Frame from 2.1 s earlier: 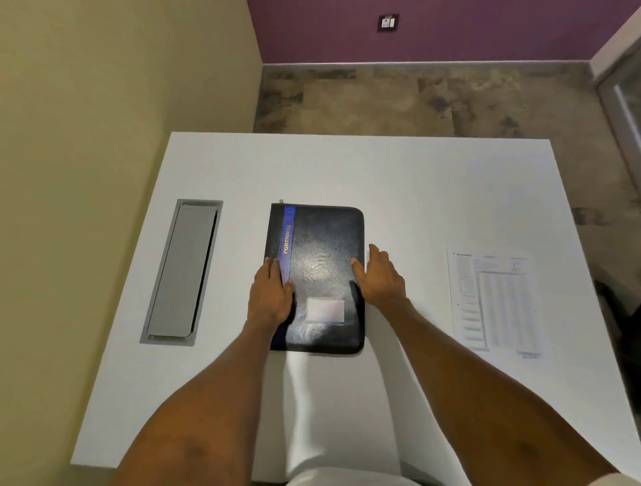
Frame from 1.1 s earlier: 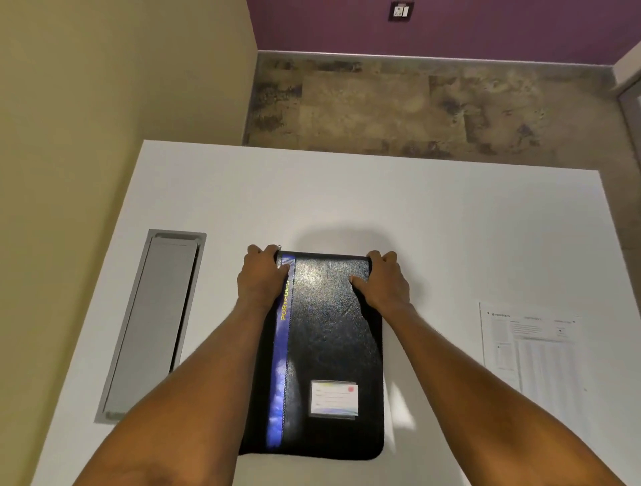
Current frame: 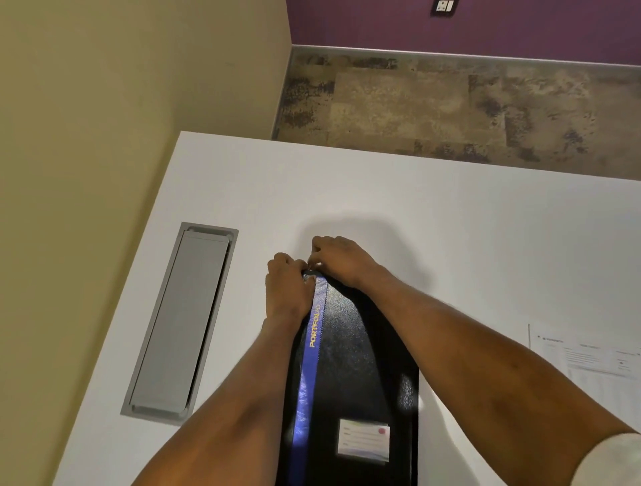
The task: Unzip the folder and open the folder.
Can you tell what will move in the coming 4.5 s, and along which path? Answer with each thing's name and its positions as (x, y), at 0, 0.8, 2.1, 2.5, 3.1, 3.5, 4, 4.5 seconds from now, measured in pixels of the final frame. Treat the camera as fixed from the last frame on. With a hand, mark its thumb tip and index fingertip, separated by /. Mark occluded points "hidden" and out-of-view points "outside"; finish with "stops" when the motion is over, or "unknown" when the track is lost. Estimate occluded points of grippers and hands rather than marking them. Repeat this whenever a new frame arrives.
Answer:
black zippered portfolio folder: (351, 379) (356, 378) (353, 390) (355, 390) (350, 389) (349, 391) (352, 399) (352, 401)
left hand: (310, 275)/(306, 270) (313, 273)/(319, 276) (423, 318)/(415, 279) (430, 356)/(425, 296) (434, 348)/(425, 296) (431, 350)/(421, 299) (422, 429)/(428, 368) outside/(417, 463)
right hand: (316, 269)/(315, 272) (339, 269)/(338, 271) (433, 327)/(430, 330) (436, 326)/(433, 330) (428, 394)/(428, 395) (418, 464)/(417, 464) outside outside

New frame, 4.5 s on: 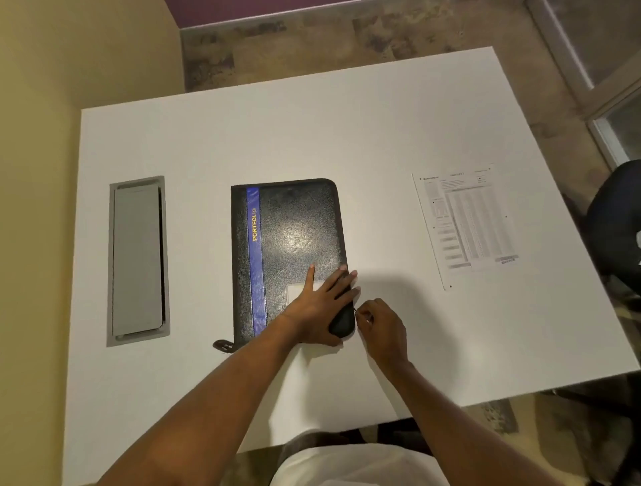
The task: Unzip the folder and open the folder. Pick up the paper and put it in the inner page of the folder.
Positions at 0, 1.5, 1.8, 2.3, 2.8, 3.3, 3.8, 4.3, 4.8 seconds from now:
black zippered portfolio folder: (291, 261) (295, 244) (291, 246) (283, 256) (249, 268) stops
left hand: (339, 345)/(353, 288) (359, 319)/(359, 280) (355, 322)/(352, 274) (281, 306)/(287, 291) (164, 328)/(145, 285) (152, 338)/(119, 320) (175, 335)/(152, 317) (183, 325)/(155, 310) (331, 254)/(306, 235)
right hand: (361, 314)/(362, 320) (274, 359)/(275, 355) (321, 335)/(317, 330) (344, 331)/(339, 289) (349, 327)/(339, 289) (350, 327)/(345, 289) (358, 324)/(352, 289) (373, 311)/(358, 277) (448, 243)/(452, 206)

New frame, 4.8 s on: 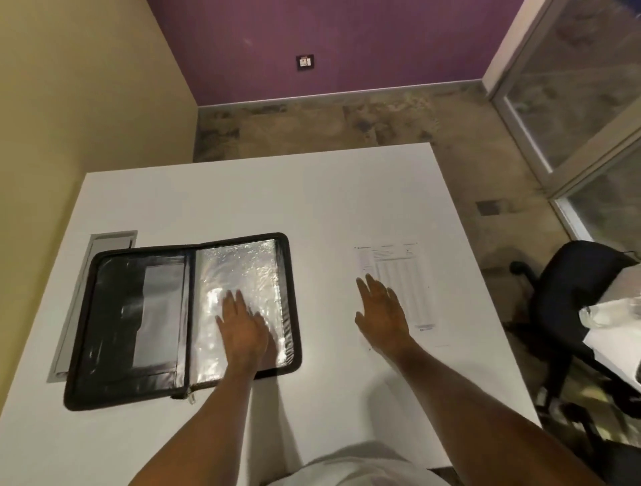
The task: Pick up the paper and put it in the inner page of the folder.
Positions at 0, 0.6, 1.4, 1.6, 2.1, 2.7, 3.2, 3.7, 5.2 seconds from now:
white printed paper sheets: (399, 291) (399, 291) (395, 292) (396, 290) (392, 290) (368, 284) (375, 267) (371, 268) (259, 284)
left hand: (254, 311)/(236, 292) (371, 298)/(354, 287) (370, 288)/(362, 296) (369, 287)/(364, 290) (358, 292)/(360, 286) (337, 280)/(336, 271) (354, 264)/(352, 254) (354, 271)/(348, 259) (227, 290)/(233, 282)
right hand: (358, 309)/(363, 276) (414, 289)/(431, 271) (416, 288)/(436, 277) (415, 288)/(435, 278) (414, 288)/(431, 278) (392, 267)/(384, 258) (399, 265)/(396, 259) (390, 270)/(392, 263) (280, 277)/(280, 266)

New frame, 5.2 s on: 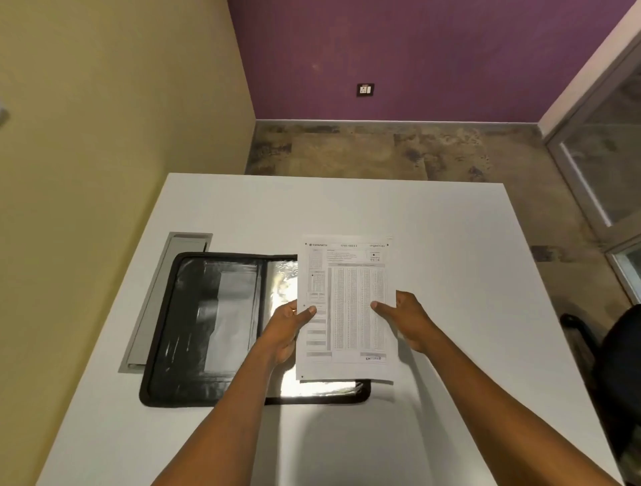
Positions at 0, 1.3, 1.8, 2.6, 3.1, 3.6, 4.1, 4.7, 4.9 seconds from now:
white printed paper sheets: (347, 308) (353, 262) (352, 247) (329, 188) (301, 197) (289, 207) (289, 220) (296, 225) (297, 228)
left hand: (318, 310)/(320, 302) (281, 266)/(283, 266) (280, 264)/(283, 268) (293, 265)/(294, 264) (293, 264)/(292, 264) (309, 264)/(308, 261) (335, 257)/(335, 263) (333, 259)/(337, 258) (337, 258)/(340, 256)
right hand: (372, 305)/(371, 293) (371, 252)/(371, 247) (370, 240)/(370, 234) (349, 182)/(349, 174) (319, 186)/(316, 180) (306, 204)/(304, 200) (305, 210)/(302, 208) (309, 216)/(306, 213) (309, 219)/(309, 216)

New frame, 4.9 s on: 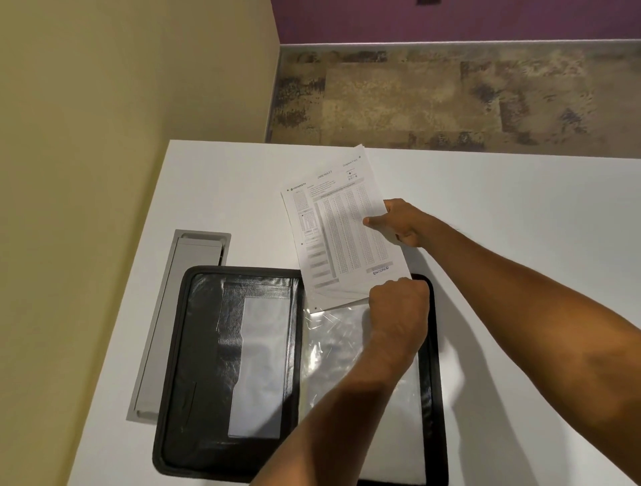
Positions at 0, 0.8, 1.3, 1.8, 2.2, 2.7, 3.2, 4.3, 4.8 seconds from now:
white printed paper sheets: (344, 233) (353, 247) (356, 252) (358, 278) (359, 278) (356, 312) (356, 326) (362, 369) (365, 385)
left hand: (407, 298)/(412, 294) (412, 297)/(412, 303) (411, 284)/(412, 292) (411, 282)/(412, 287) (415, 280)/(413, 289) (407, 286)/(408, 286) (410, 285)/(412, 287) (411, 283)/(413, 282) (341, 288)/(344, 291)
right hand: (362, 223)/(361, 215) (371, 232)/(381, 229) (383, 239)/(383, 238) (395, 270)/(396, 264) (404, 228)/(406, 230) (403, 250)/(404, 243) (401, 259)/(398, 256) (414, 304)/(408, 291) (409, 290)/(410, 295)

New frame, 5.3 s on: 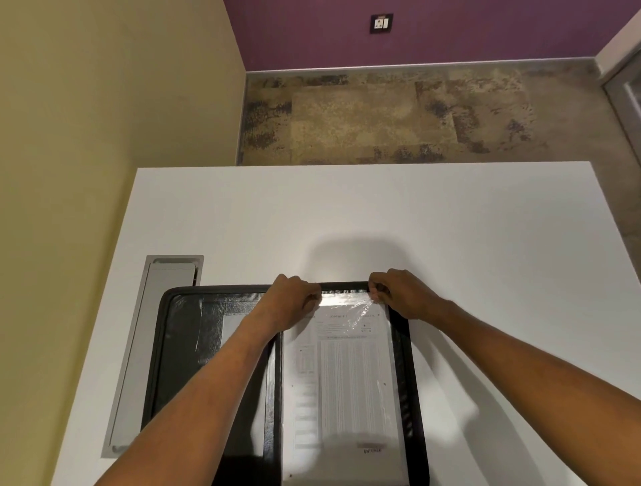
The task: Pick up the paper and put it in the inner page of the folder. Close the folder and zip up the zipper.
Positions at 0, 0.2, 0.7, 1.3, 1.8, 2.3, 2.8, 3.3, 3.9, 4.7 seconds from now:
black zippered portfolio folder: (278, 387) (278, 386) (279, 385) (281, 384) (284, 386) (284, 386) (284, 384) (297, 421) (352, 481) (363, 382)
left hand: (314, 293)/(316, 299) (307, 296)/(309, 303) (313, 298)/(311, 300) (331, 306)/(334, 295) (354, 366)/(364, 317) (229, 324)/(207, 297) (178, 345)/(150, 343) (169, 365)/(157, 359) (287, 406)/(302, 383) (410, 426)/(405, 376)
right hand: (383, 294)/(378, 298) (374, 303)/(375, 303) (385, 292)/(382, 299) (393, 301)/(395, 302) (394, 330)/(387, 317) (369, 426)/(384, 384) (375, 426)/(391, 384) (389, 433)/(404, 383) outside/(297, 437) (418, 435)/(431, 407)

